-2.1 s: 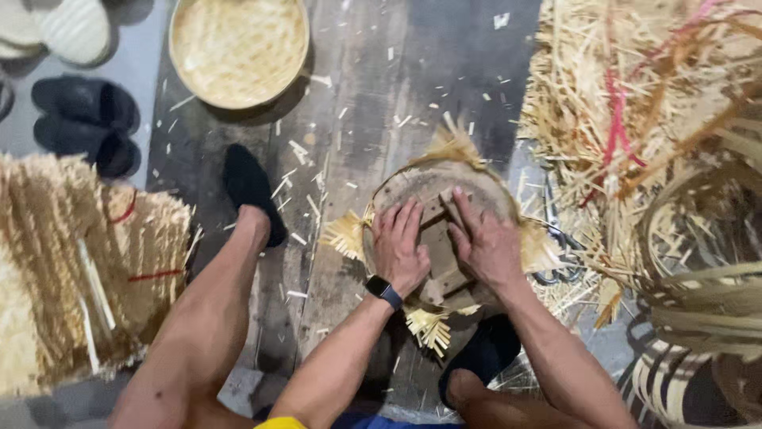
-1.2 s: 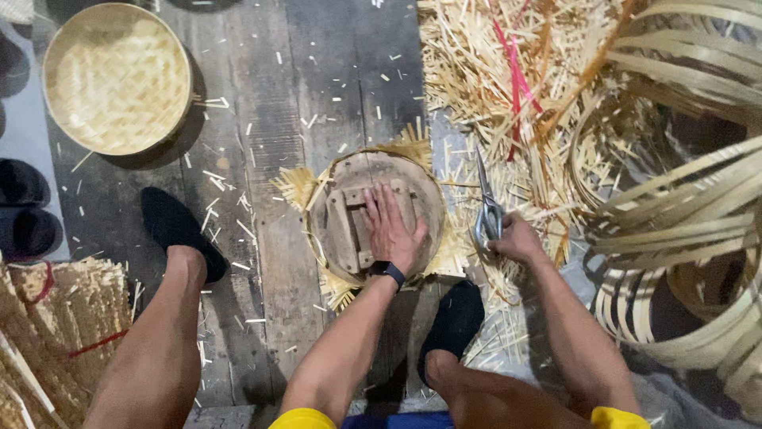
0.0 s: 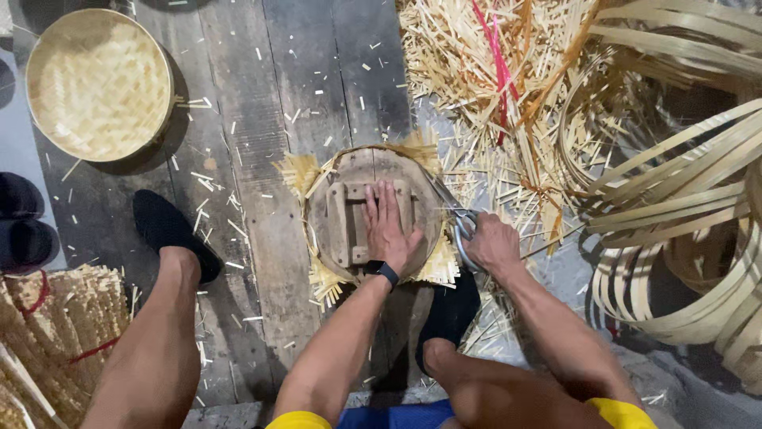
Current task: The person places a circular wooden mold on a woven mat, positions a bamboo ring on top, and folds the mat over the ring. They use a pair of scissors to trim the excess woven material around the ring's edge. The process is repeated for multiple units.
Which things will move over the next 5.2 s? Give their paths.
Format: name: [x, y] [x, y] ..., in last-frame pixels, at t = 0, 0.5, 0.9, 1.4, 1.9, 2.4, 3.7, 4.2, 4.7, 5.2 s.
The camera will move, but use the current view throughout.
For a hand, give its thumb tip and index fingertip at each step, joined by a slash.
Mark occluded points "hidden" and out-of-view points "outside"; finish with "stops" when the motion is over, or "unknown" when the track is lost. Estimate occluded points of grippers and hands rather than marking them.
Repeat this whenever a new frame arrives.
round wooden mold: [374, 214] [377, 218] [372, 220] [371, 221] [366, 224] [367, 232] [360, 239] [363, 236] [360, 236] [355, 233]
large metal scissors: [457, 214] [469, 198] [461, 190] [457, 186] [448, 184] [441, 185] [423, 214] [431, 203] [419, 189] [408, 182]
round woven bamboo tray: [373, 216] [376, 219] [371, 221] [370, 222] [365, 224] [366, 232] [359, 239] [362, 236] [358, 236] [354, 233]
left hand: [416, 227]/[385, 182] [410, 241]/[396, 188] [401, 255]/[401, 199] [402, 255]/[380, 202] [416, 244]/[373, 205] [410, 261]/[377, 213] [378, 290]/[381, 230] [408, 215]/[338, 206] [401, 214]/[336, 205] [405, 230]/[347, 199]
right hand: [460, 227]/[476, 223] [472, 203]/[484, 195] [464, 198]/[482, 187] [468, 195]/[480, 182] [462, 199]/[475, 183] [450, 196]/[463, 176] [420, 223]/[436, 233] [449, 223]/[468, 209] [437, 204]/[450, 180] [424, 195]/[443, 175]

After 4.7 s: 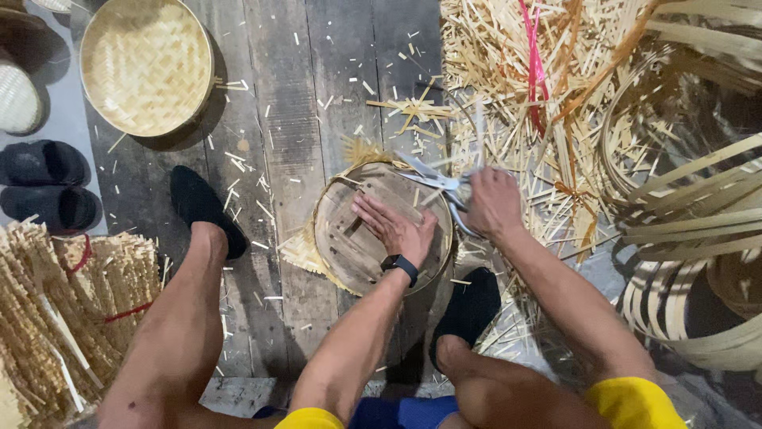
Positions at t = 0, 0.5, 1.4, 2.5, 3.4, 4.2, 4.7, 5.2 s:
large metal scissors: [448, 186] [436, 177] [440, 177] [461, 183] [453, 175] [506, 155] [527, 172] [527, 172]
left hand: [427, 210]/[363, 195] [430, 226]/[374, 190] [416, 264]/[409, 202] [438, 249]/[398, 203] [410, 282]/[409, 223] [403, 218]/[401, 211] [416, 179]/[411, 165] [403, 160]/[391, 157]
right hand: [465, 203]/[481, 179] [452, 193]/[474, 174] [453, 189]/[480, 180] [476, 193]/[490, 184] [468, 186]/[482, 176] [507, 188]/[531, 174] [443, 222]/[450, 221] [447, 227]/[451, 223]

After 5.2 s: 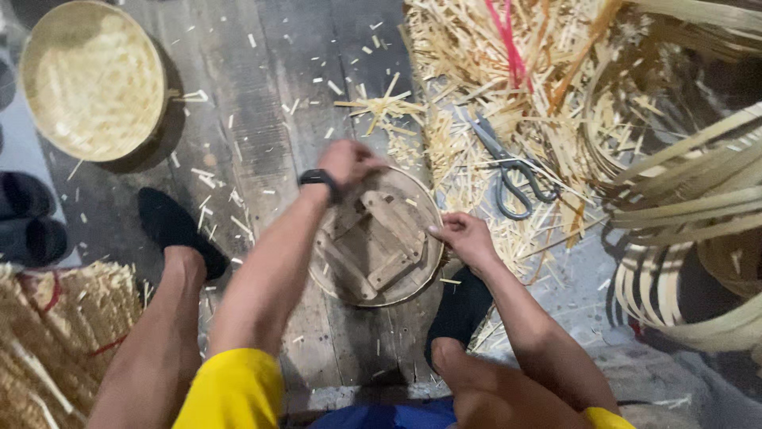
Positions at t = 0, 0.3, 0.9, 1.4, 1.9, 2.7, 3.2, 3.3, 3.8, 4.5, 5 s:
round wooden mold: [375, 236] [372, 237] [381, 226] [388, 199] [388, 203] [423, 213] [461, 235] [447, 216] [454, 218] [434, 220] [434, 220]
round woven bamboo tray: [375, 236] [372, 237] [380, 228] [386, 204] [384, 208] [400, 188] [307, 161] [289, 152] [362, 195] [377, 170] [80, 90]
left hand: [382, 165]/[369, 162] [328, 190]/[322, 186] [318, 248]/[320, 256] [365, 271]/[365, 271] [355, 262]/[356, 258] [386, 232]/[350, 192] [211, 171]/[221, 159] [173, 154]/[207, 165] [274, 156]/[283, 184] [380, 267]/[389, 240] [155, 156]/[147, 138]
right hand: [433, 229]/[437, 224] [436, 242]/[440, 235] [441, 246]/[448, 236] [452, 229]/[459, 227] [451, 230]/[465, 221] [459, 190]/[411, 173] [514, 212]/[470, 195] [492, 200]/[451, 188] [495, 233]/[460, 225] [457, 263]/[457, 271] [466, 270]/[463, 265]

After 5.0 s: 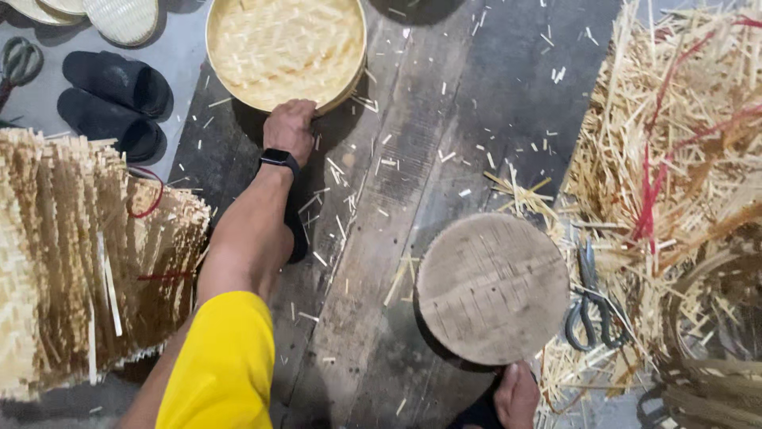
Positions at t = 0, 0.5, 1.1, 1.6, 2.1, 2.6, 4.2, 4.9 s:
square woven bamboo mat: [12, 304] [12, 304] outside outside outside [472, 286] [472, 266] [445, 248]
left hand: [306, 127]/[312, 110] [307, 133]/[314, 113] [90, 222]/outside [54, 276]/[50, 278] outside [431, 374]/[459, 354] [406, 269]/[400, 256] [391, 242]/[356, 202]
right hand: [511, 366]/[507, 358] [518, 366]/[516, 351] [474, 332]/[453, 352] [476, 339]/[458, 350] [491, 333]/[467, 341] [580, 330]/[543, 314] [458, 319]/[474, 285] unknown

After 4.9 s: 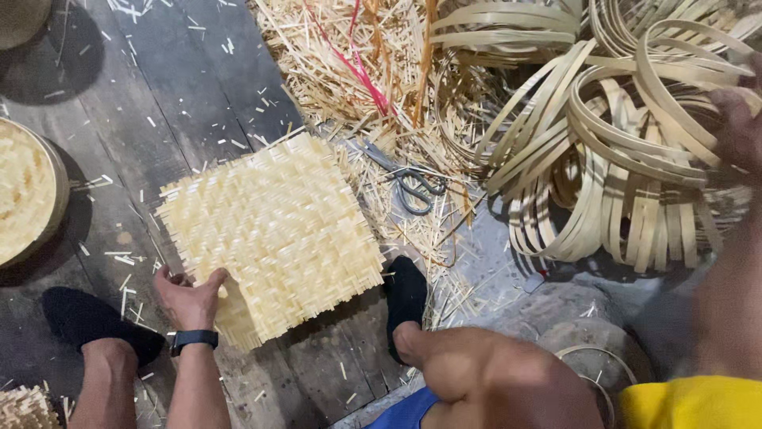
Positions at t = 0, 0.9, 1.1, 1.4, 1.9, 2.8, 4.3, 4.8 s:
square woven bamboo mat: [272, 238] [282, 231] [282, 231] [282, 231] [282, 231] [282, 231] [282, 231] [275, 205]
thin bamboo ring: hidden hidden [358, 91] [290, 166] [308, 215] [289, 231] [293, 227] [285, 215]
left hand: [221, 271]/[164, 268] [202, 220]/[171, 206] [201, 190]/[232, 171] [164, 220]/[195, 228] [176, 220]/[189, 251] [215, 261]/[203, 253] [229, 246]/[220, 241] [254, 158]/[256, 157]

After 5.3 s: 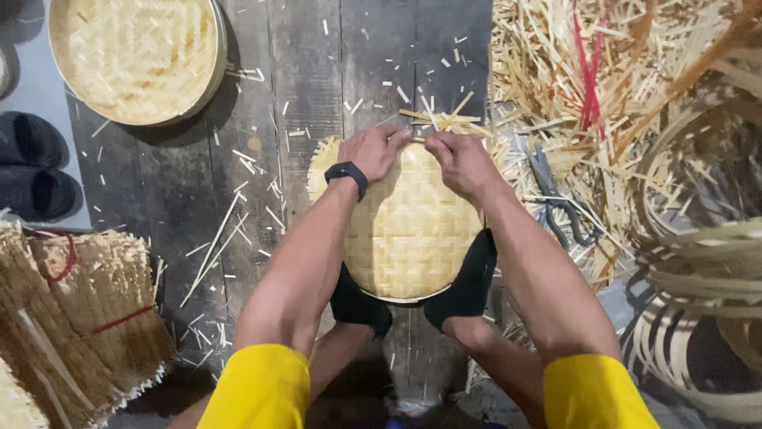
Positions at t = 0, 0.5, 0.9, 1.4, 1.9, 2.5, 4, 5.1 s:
large metal scissors: [555, 200] [555, 200] [555, 200] [555, 200] [555, 200] [555, 200] [555, 200] [526, 257]
square woven bamboo mat: [411, 214] [408, 212] [401, 216] [404, 228] [402, 228] [398, 208] [410, 235] [396, 232]
thin bamboo ring: [411, 219] [409, 213] [403, 219] [406, 228] [403, 229] [399, 214] [411, 240] [397, 235]
left hand: [407, 134]/[401, 138] [410, 130]/[400, 140] [408, 134]/[396, 146] [336, 178]/[324, 184] [329, 175]/[337, 197] [302, 196]/[323, 196] [391, 248]/[362, 207] [435, 258]/[422, 208]
right hand: [429, 144]/[428, 139] [468, 149]/[466, 166] [467, 153]/[468, 167] [353, 158]/[378, 161] [374, 164]/[387, 150] [494, 215]/[488, 220] [421, 228]/[440, 186] [516, 277]/[521, 277]

